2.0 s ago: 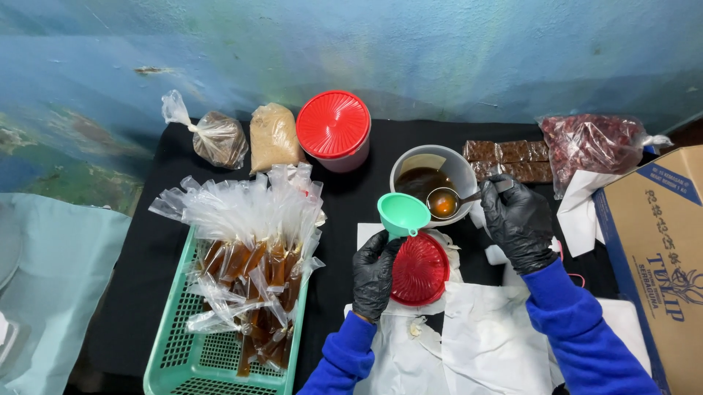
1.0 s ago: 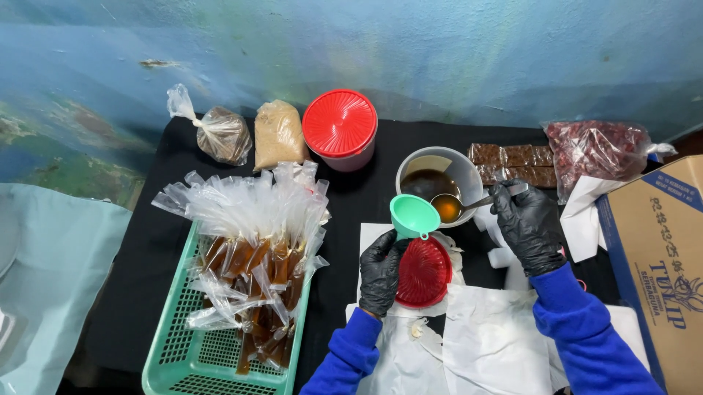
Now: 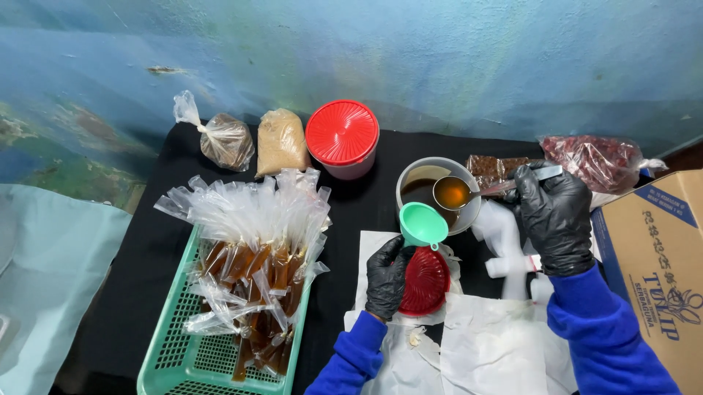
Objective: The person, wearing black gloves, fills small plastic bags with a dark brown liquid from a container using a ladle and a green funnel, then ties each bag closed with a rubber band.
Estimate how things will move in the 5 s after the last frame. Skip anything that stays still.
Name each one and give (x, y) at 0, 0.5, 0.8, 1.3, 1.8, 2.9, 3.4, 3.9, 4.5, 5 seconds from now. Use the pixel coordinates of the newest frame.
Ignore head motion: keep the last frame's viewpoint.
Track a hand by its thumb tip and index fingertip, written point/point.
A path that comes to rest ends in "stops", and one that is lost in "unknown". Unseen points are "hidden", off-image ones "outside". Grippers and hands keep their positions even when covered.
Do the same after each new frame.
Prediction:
green plastic funnel: (423, 225) (426, 225) (425, 224) (425, 227) (422, 224) (424, 225) (420, 227) (398, 253) (384, 290) (406, 305)
small metal ladle: (471, 193) (438, 230) (437, 240) (456, 220) (464, 229) (459, 234) (463, 237) (462, 233) (438, 279) (448, 286)
left hand: (411, 248)/(407, 236) (413, 247)/(408, 236) (412, 248)/(407, 236) (412, 249)/(408, 236) (411, 248)/(407, 236) (412, 248)/(410, 237) (410, 252)/(406, 240) (391, 279)/(391, 271) (374, 329)/(371, 305) (393, 318)/(395, 301)
right hand: (521, 168)/(519, 190) (465, 244)/(459, 230) (469, 277)/(447, 267) (514, 231)/(501, 223) (478, 269)/(477, 256) (460, 289)/(459, 274) (468, 285)/(467, 271) (475, 283)/(470, 269) (468, 296)/(462, 283) (458, 310)/(481, 277)

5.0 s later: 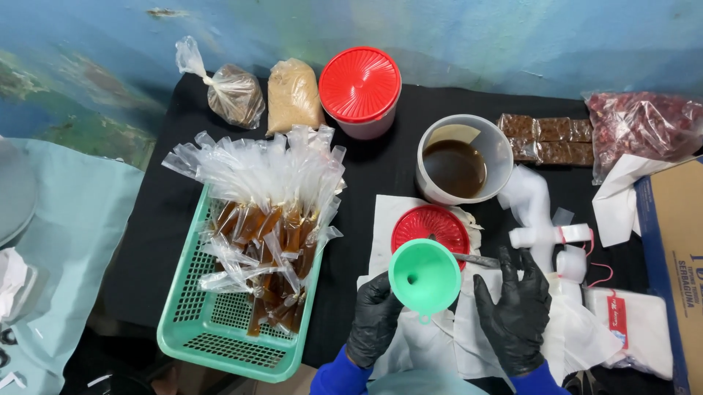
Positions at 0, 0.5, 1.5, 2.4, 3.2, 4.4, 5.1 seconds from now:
green plastic funnel: (424, 276) (439, 263) (424, 243) stops
narrow plastic bag of brown liquid: hidden (421, 293) (427, 284) (478, 243) (505, 242) (496, 224) (481, 273)
left hand: (408, 288)/(411, 271) (417, 286)/(415, 272) (427, 288)/(433, 277) (484, 270)/(496, 279) (485, 281)/(509, 283) (476, 261)/(498, 273) (504, 286)/(484, 266)
right hand: (478, 282)/(507, 250) (452, 290)/(449, 270) (446, 282)/(446, 266) (491, 239)/(485, 236) (544, 193)/(559, 185) (550, 294)/(512, 270) (501, 272)/(501, 275)

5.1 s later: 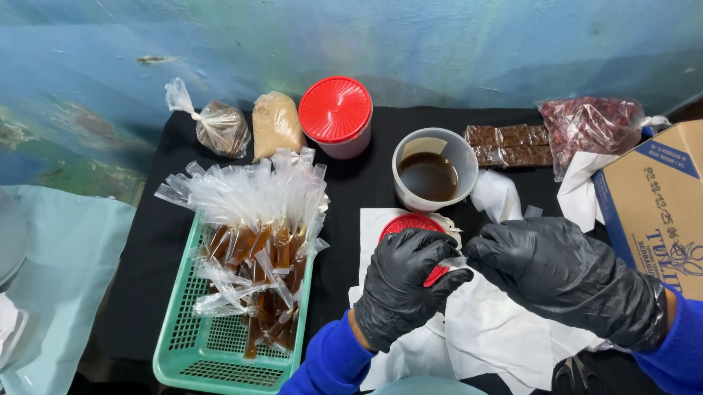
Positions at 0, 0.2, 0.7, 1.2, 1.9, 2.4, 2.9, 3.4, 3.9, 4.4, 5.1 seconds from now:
narrow plastic bag of brown liquid: (454, 262) (457, 257) (446, 253) (467, 279) (450, 274) (436, 252) (437, 255) (438, 254) (444, 258) (453, 262) (450, 251)
left hand: (473, 269)/(455, 256) (452, 250)/(438, 260) (423, 253)/(437, 247) (456, 272)/(472, 260) (454, 267)/(449, 263) (436, 255)/(433, 246) (441, 257)/(434, 251) (442, 254)/(438, 250) (446, 261)/(435, 242) (453, 279)/(459, 271) (442, 255)/(443, 250)
right hand: (472, 260)/(473, 263) (468, 252)/(482, 259) (466, 253)/(470, 251) (442, 310)/(427, 311) (473, 263)/(458, 247) (450, 284)/(458, 270) (446, 271)/(452, 256) (449, 268)/(451, 258) (454, 270)/(459, 257) (461, 271)/(465, 257) (462, 260)/(462, 259)

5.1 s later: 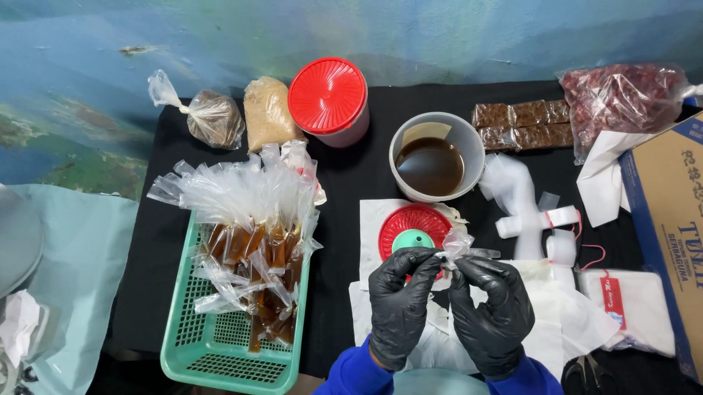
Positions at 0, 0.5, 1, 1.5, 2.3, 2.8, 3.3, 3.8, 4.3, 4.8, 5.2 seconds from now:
narrow plastic bag of brown liquid: (449, 257) (441, 255) (437, 262) (444, 284) (460, 286) (448, 293) (227, 218) hidden hidden hidden hidden
left hand: (440, 260)/(441, 255) (436, 256)/(433, 249) (431, 249)/(426, 252) (447, 251)/(434, 259) (473, 276)/(479, 290) (465, 287)/(469, 283) (237, 228)/(236, 219) (318, 244)/(310, 225) (383, 276)/(384, 262) stops
right hand: (462, 267)/(462, 266) (447, 268)/(448, 263) (448, 271)/(445, 261) (468, 244)/(473, 237) (499, 231)/(514, 228) (498, 224)/(518, 219) (520, 231)/(522, 220) (547, 256)/(502, 253) (490, 285)/(490, 267) (487, 288)/(486, 269) (484, 285)/(483, 271)

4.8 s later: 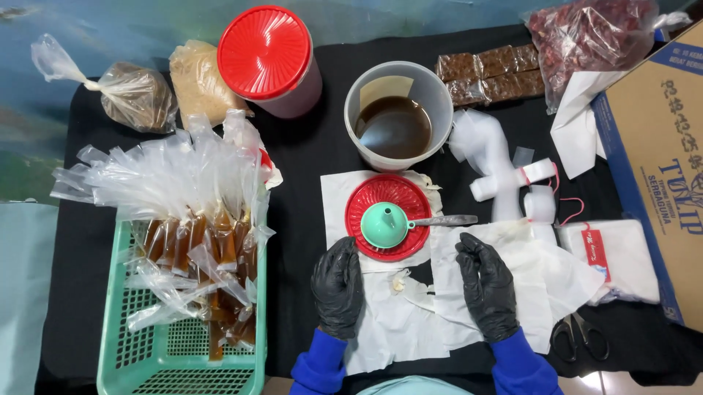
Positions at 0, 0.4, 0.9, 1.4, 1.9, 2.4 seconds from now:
left hand: (352, 257)/(353, 242) (350, 259)/(352, 244) (352, 256)/(348, 238) (352, 254)/(348, 233) (346, 273)/(343, 253) (460, 271)/(453, 242)
right hand: (468, 256)/(465, 237) (464, 254)/(462, 238) (481, 250)/(473, 233) (535, 221)/(536, 208) (529, 183)/(530, 174) (528, 221)/(529, 208)

